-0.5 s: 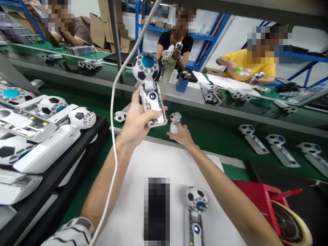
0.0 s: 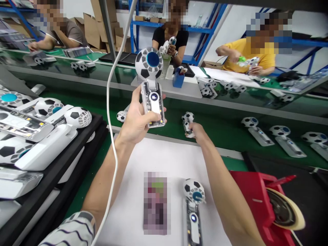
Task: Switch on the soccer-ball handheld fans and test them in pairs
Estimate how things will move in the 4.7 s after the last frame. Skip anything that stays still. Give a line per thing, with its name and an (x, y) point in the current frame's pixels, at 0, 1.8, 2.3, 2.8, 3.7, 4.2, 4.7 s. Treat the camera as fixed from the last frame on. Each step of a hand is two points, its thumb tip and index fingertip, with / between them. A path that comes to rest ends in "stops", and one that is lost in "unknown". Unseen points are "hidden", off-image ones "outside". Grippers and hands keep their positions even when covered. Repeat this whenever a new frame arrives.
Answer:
soccer-ball handheld fan: (151, 87) (142, 82) (143, 82) (136, 92) (124, 92) (145, 99) (159, 104)
soccer-ball handheld fan: (188, 124) hidden hidden (151, 236) (144, 210) outside outside
left hand: (162, 115)/(150, 84) (154, 107)/(140, 74) (152, 106)/(143, 79) (156, 100)/(145, 83) (144, 96)/(138, 99) unknown

